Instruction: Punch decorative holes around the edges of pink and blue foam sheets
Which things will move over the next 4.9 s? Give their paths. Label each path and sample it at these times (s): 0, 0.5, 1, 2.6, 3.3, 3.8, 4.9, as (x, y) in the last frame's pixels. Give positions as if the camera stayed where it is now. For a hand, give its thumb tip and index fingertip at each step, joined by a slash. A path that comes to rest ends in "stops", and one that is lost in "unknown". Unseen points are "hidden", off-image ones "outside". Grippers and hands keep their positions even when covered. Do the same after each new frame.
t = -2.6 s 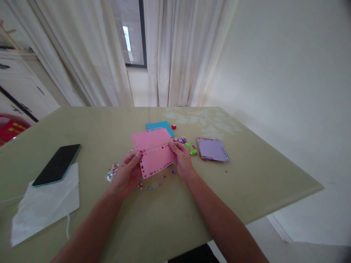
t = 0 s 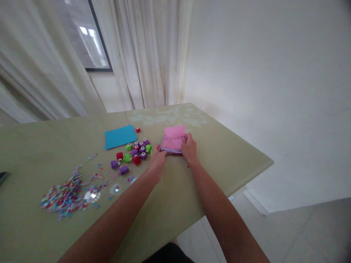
pink foam sheet: (174, 138) (182, 132) (183, 132) (190, 126) (186, 122) (182, 124) hidden
stack of punched sheets with lavender top: (171, 151) (173, 147) (173, 149) (170, 146) (168, 134) (170, 137) (173, 139)
left hand: (170, 153)/(166, 145) (172, 148)/(171, 145) (168, 145)/(166, 142) (170, 148)/(168, 143) (164, 139)/(162, 132) (166, 143)/(165, 138) (169, 149)/(169, 141)
right hand: (183, 138)/(181, 139) (189, 136)/(191, 138) (190, 136)/(191, 138) (194, 134)/(195, 135) (180, 139)/(180, 137) (178, 139)/(180, 135) (178, 140)/(179, 138)

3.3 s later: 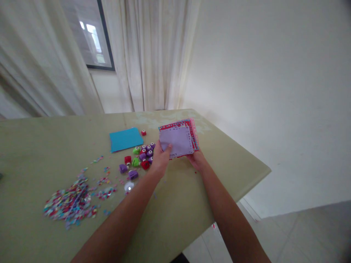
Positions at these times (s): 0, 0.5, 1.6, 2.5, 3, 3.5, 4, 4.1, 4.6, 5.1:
stack of punched sheets with lavender top: (178, 140) (181, 144) (183, 145) (182, 147) (179, 144) (178, 146) stops
left hand: (171, 144)/(168, 137) (173, 148)/(172, 143) (176, 154)/(175, 146) (176, 156)/(180, 148) (175, 151)/(179, 144) (175, 154)/(179, 145) (174, 156)/(177, 146) (175, 156)/(177, 146) stops
right hand: (186, 145)/(185, 142) (185, 144)/(186, 141) (184, 145)/(184, 144) (180, 152)/(183, 143) (181, 146)/(188, 141) (178, 149)/(184, 140) (176, 151)/(181, 137) (176, 151)/(179, 138) (180, 149)/(180, 138) (181, 147)/(182, 139)

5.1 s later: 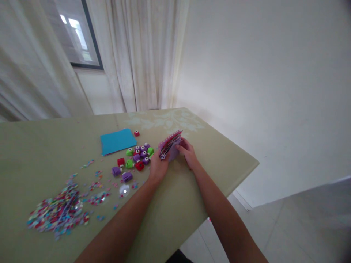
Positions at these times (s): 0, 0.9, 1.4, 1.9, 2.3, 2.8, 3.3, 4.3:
stack of punched sheets with lavender top: (171, 146) (170, 143) (171, 141) (174, 142) (174, 144) (176, 143) (173, 143) (173, 139)
left hand: (169, 152)/(170, 147) (173, 144)/(168, 142) (175, 147)/(171, 143) (170, 148)/(171, 142) (171, 149)/(171, 141) (172, 150)/(174, 144) (168, 148)/(170, 142) (167, 142)/(167, 139)

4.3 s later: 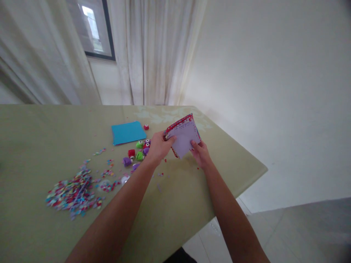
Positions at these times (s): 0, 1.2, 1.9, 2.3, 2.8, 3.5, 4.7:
stack of punched sheets with lavender top: (183, 136) (183, 142) (185, 144) (186, 144) (184, 144) (183, 143) (180, 141)
left hand: (177, 138)/(177, 135) (180, 139)/(181, 141) (185, 149)/(184, 142) (184, 149)/(183, 142) (183, 149)/(181, 143) (182, 148)/(180, 140) (176, 145)/(175, 142)
right hand: (190, 141)/(190, 137) (183, 144)/(184, 140) (193, 142)/(193, 134) (199, 140)/(194, 138) (196, 139)/(190, 138) (192, 140)/(187, 133) (196, 137)/(184, 139)

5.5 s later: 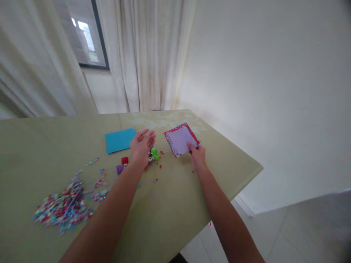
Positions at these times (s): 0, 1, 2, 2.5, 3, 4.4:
stack of punched sheets with lavender top: (182, 139) (183, 147) stops
blue foam sheet: (120, 140) (120, 138) (95, 146) (75, 153) (74, 155) (99, 165)
left hand: (150, 133)/(149, 130) (112, 145)/(113, 146) unknown
right hand: (187, 142)/(187, 142) (195, 147)/(199, 143) (199, 144)/(200, 140) (128, 161)/(135, 164) (120, 175)/(122, 166) (128, 170)/(123, 168)

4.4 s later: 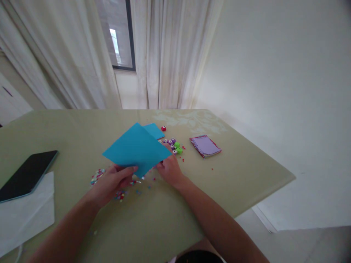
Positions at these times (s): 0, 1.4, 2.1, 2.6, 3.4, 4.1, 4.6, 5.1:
blue foam sheet: (137, 150) (143, 148) (120, 141) (121, 142) (123, 143) (127, 144) (130, 145) (136, 154)
purple craft punch: hidden hidden (162, 152) (156, 154) (161, 155) (153, 158) stops
left hand: (140, 166)/(126, 178) (143, 162)/(143, 166) (128, 150)/(124, 153) (128, 152)/(125, 153) (135, 156)/(137, 165) (141, 160)/(140, 167) (143, 161)/(141, 167) (144, 163)/(140, 167)
right hand: (155, 159)/(151, 156) (153, 167)/(152, 162) (163, 143)/(156, 146) (150, 159)/(151, 151) (151, 153)/(150, 153) (146, 167)/(149, 154) (145, 168)/(149, 160) (147, 164)/(152, 160)

